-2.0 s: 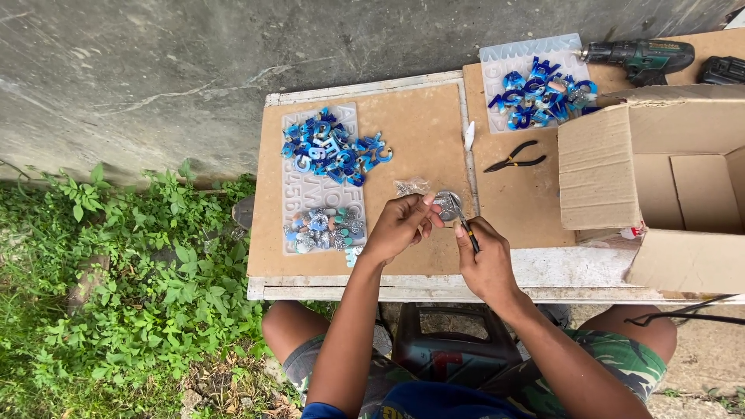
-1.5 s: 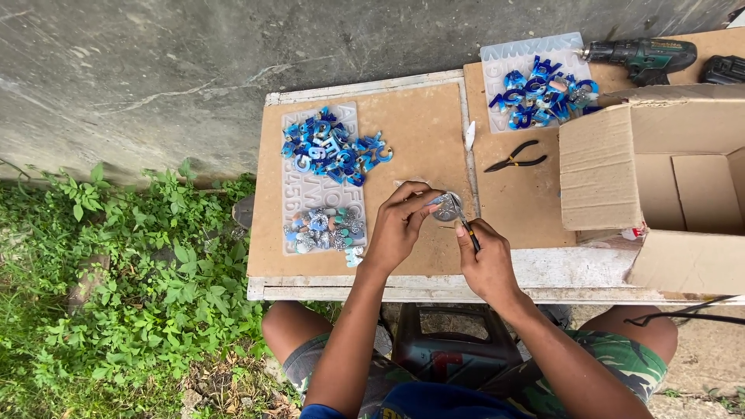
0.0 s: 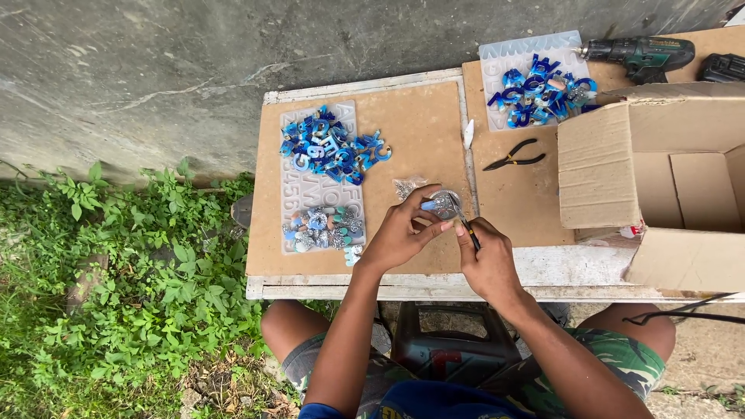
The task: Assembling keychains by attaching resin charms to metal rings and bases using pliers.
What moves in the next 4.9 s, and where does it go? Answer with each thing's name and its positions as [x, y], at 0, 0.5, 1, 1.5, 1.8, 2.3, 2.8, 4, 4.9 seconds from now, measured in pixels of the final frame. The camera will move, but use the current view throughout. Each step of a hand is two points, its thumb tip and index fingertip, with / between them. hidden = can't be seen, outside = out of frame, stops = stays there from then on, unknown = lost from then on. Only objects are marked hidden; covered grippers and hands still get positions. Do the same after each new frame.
black needle-nose pliers: [466, 225] [461, 223] [465, 226] [461, 227] [477, 215] [513, 205] [512, 206] [466, 226] [467, 224]
left hand: [445, 224]/[440, 189] [427, 201]/[438, 211] [432, 198]/[441, 203] [428, 201]/[439, 196] [431, 204]/[431, 194] [443, 208]/[445, 199] [446, 205]/[446, 195] [427, 209]/[439, 194] [433, 210]/[443, 201]
right hand: [460, 225]/[464, 251] [456, 227]/[462, 249] [460, 227]/[464, 249] [456, 230]/[461, 247] [471, 217]/[470, 233] [506, 208]/[515, 223] [503, 207]/[513, 221] [460, 232]/[461, 243] [467, 228]/[471, 250]

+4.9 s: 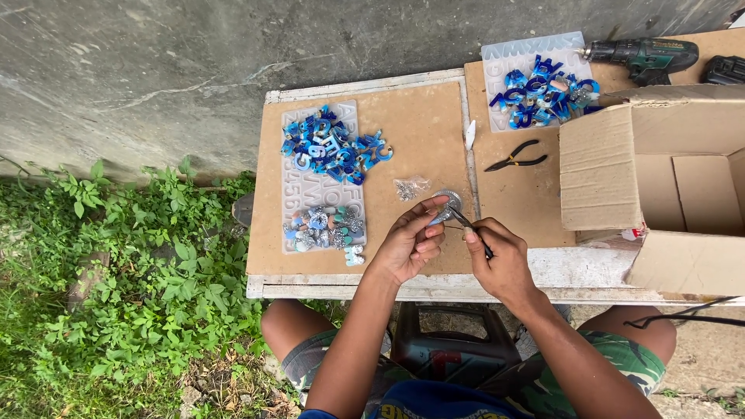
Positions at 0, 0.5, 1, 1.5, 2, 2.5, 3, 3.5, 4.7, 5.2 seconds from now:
left hand: [434, 212]/[445, 202] [440, 205]/[444, 207] [438, 215]/[441, 200] [438, 198]/[450, 227] [454, 216]/[450, 215] [449, 218]/[444, 207] [449, 216]/[444, 206] [449, 216]/[443, 207] [438, 211]/[453, 211] [436, 214]/[449, 215]
right hand: [468, 229]/[472, 252] [474, 221]/[478, 253] [474, 221]/[478, 255] [472, 223]/[475, 252] [474, 219]/[482, 255] [471, 223]/[481, 259] [470, 223]/[481, 260] [469, 224]/[480, 260] [481, 228]/[487, 247] [472, 240]/[492, 250]

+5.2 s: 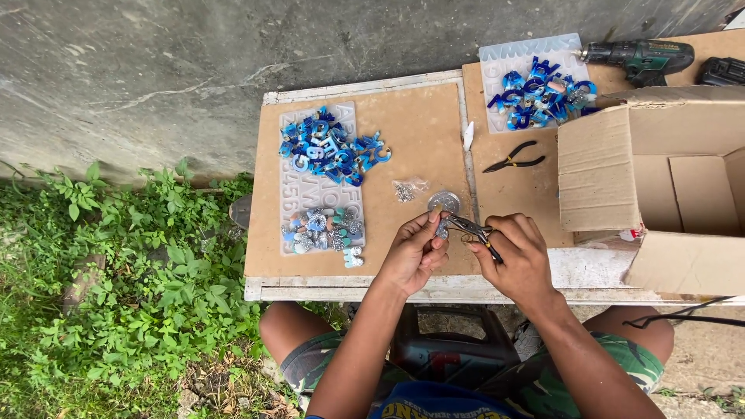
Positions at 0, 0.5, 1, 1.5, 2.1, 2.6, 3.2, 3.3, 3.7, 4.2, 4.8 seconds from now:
black needle-nose pliers: [478, 233] [478, 231] [480, 229] [492, 218] [494, 218] [475, 230] [476, 230] [476, 230] [476, 231] [478, 229] [489, 222]
blue and silver glitter resin letter charm: [442, 226] [444, 226] [448, 225] [456, 214] [457, 214] [444, 221] [448, 217] stops
left hand: [435, 215]/[449, 217] [438, 213]/[450, 216] [441, 211]/[452, 208] [451, 221]/[455, 211] [454, 225]/[454, 213] [441, 227]/[447, 216] [437, 226]/[446, 213] [438, 227]/[447, 211] [434, 231]/[447, 210] [440, 225]/[448, 211] [448, 222]/[453, 208]
right hand: [471, 241]/[491, 251] [473, 233]/[491, 252] [474, 230]/[487, 252] [495, 219]/[495, 248] [498, 218]/[495, 251] [470, 230]/[484, 261] [468, 233]/[483, 261] [468, 234]/[483, 260] [469, 235]/[483, 258] [471, 229]/[482, 259] [485, 224]/[493, 255]

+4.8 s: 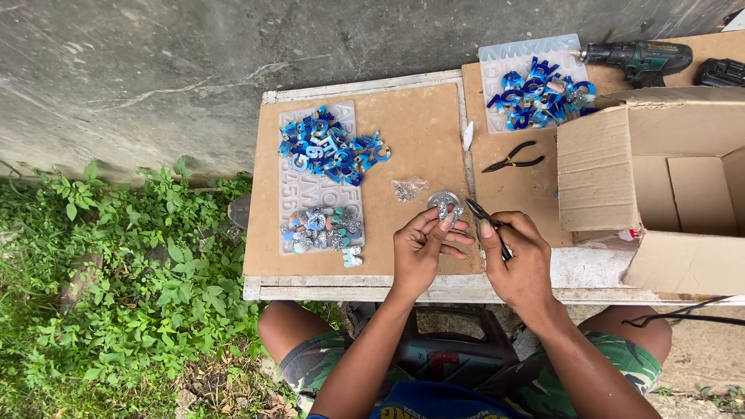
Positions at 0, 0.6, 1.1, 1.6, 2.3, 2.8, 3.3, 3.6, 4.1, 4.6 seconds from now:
black needle-nose pliers: [489, 221] [486, 221] [480, 229] [477, 232] [495, 214] [507, 213] [506, 212] [508, 210] [505, 203] [511, 209]
blue and silver glitter resin letter charm: [449, 212] [452, 219] [445, 224] [441, 227] [450, 214] [452, 210] [449, 206] [449, 206] [409, 226] [409, 227]
left hand: [448, 222]/[453, 207] [443, 220]/[455, 207] [436, 221]/[451, 212] [434, 220]/[446, 217] [445, 223]/[448, 211] [448, 221]/[445, 210] [446, 217]/[442, 208] [447, 218]/[441, 204] [404, 229]/[405, 221] [395, 229]/[396, 219]
right hand: [485, 223]/[493, 254] [483, 222]/[491, 252] [474, 230]/[490, 257] [470, 234]/[486, 254] [495, 217]/[494, 247] [498, 213]/[511, 225] [498, 214]/[511, 223] [496, 215]/[512, 223] [494, 216]/[507, 213] [433, 223]/[437, 215]

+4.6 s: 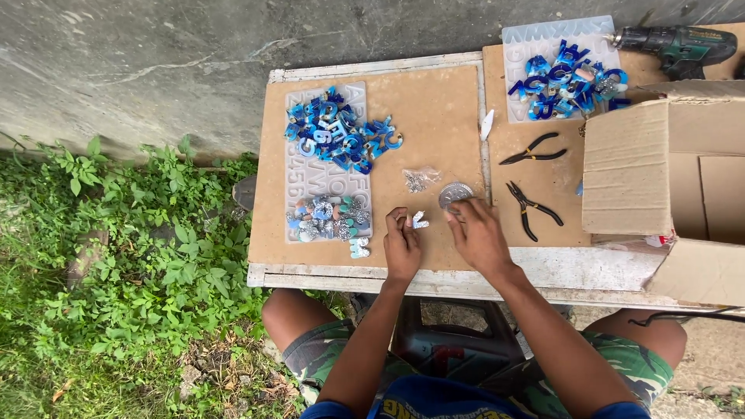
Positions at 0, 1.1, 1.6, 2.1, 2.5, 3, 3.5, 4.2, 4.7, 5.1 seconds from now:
blue and silver glitter resin letter charm: [419, 220] [423, 224] [423, 223] [423, 223] [421, 222] [420, 222] [426, 220] [435, 207] [439, 206] [445, 207]
thin bent wire with metal ring: hidden hidden [466, 222] [461, 231] [463, 233] [458, 239] [476, 206] [478, 201] stops
left hand: [404, 221]/[406, 211] [412, 222]/[419, 234] [412, 224]/[418, 234] [411, 225]/[416, 234] [408, 225]/[415, 233] [406, 225]/[414, 232] [413, 222]/[418, 230] [422, 206]/[424, 214] [430, 202]/[435, 207] [435, 208]/[442, 204]
right hand: [444, 217]/[449, 209] [454, 214]/[453, 201] [468, 234]/[472, 224] [466, 233]/[466, 230] [470, 230]/[468, 226] [463, 245]/[456, 238] [486, 211]/[483, 211] [481, 201]/[482, 203] stops

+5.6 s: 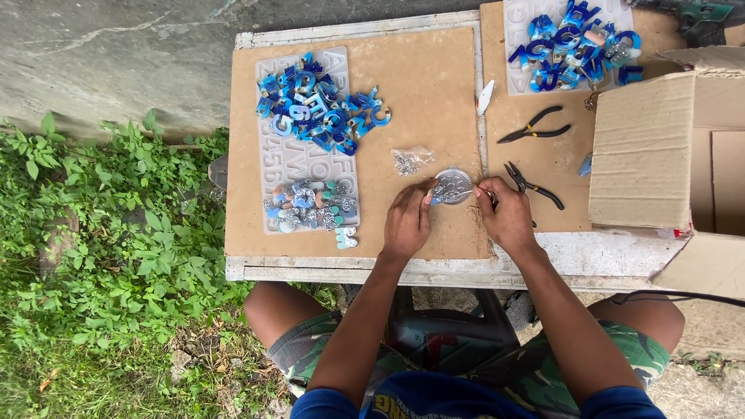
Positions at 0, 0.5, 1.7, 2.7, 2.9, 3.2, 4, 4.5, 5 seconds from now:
blue and silver glitter resin letter charm: [439, 193] [438, 193] [439, 193] [451, 196] [458, 225] [465, 230] [466, 232] stops
thin bent wire with metal ring: [471, 191] [471, 190] [472, 191] [503, 203] [508, 221] stops
left hand: [428, 195]/[435, 190] [428, 195]/[436, 188] [427, 194]/[433, 191] [432, 194]/[459, 216] [440, 213]/[473, 233] [447, 220]/[485, 232] [450, 221]/[489, 231] [450, 223]/[485, 245] [450, 222]/[487, 245]
right hand: [476, 190]/[478, 190] [476, 193]/[478, 194] [477, 192]/[478, 192] [522, 196]/[513, 196] [534, 221]/[524, 219] [533, 229]/[525, 227] [531, 225]/[525, 224] [526, 225]/[524, 224] [534, 227]/[528, 225]

